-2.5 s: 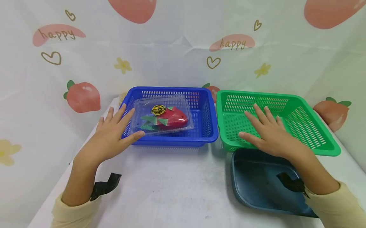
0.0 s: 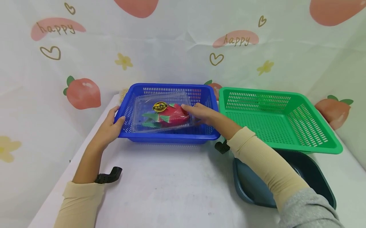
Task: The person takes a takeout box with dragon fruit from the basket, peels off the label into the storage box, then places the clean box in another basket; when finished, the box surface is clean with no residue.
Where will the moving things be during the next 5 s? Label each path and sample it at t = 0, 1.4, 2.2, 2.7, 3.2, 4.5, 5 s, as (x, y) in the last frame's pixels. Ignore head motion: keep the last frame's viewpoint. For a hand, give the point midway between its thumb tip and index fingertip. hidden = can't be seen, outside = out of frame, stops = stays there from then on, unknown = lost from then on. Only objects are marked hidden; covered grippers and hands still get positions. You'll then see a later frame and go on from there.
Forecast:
clear plastic takeout box with dragon fruit: (163, 113) (177, 102) (182, 150) (179, 174) (173, 169) (175, 171) (175, 171)
round black and yellow label sticker: (160, 106) (177, 93) (182, 143) (180, 165) (171, 166) stops
left hand: (117, 110) (118, 110) (118, 110) (117, 110) (118, 111) (133, 121) (161, 149)
right hand: (184, 108) (206, 99) (220, 150) (217, 169) (206, 174) (211, 169) (217, 169)

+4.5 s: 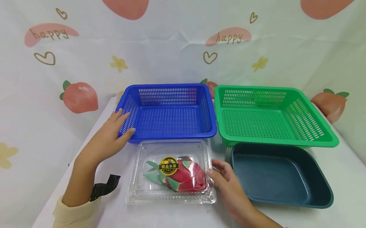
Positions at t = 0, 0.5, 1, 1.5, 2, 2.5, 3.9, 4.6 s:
left hand: (128, 122) (156, 149) (157, 170) (158, 169) unknown
right hand: (208, 167) (213, 166) (190, 161) (176, 163) (178, 162) (176, 164) (179, 167) (164, 163)

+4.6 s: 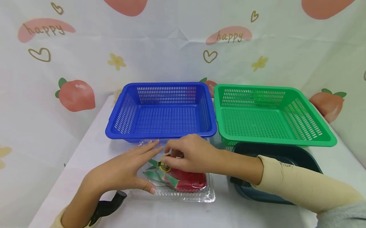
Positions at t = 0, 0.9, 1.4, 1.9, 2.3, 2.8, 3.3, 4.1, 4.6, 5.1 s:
round black and yellow label sticker: (165, 164) (158, 164) (189, 147) (218, 148) (232, 152) (240, 160) (247, 169) stops
right hand: (164, 163) (165, 160) (195, 146) (223, 144) (238, 148) (245, 158) (249, 165) (250, 175) (267, 158) (299, 140)

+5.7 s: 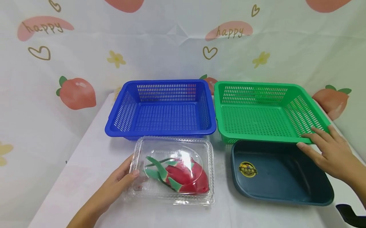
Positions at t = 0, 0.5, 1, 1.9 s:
clear plastic takeout box with dragon fruit: (172, 170) (173, 170) (170, 180) (192, 157)
left hand: (136, 162) (139, 163) (137, 166) (147, 141)

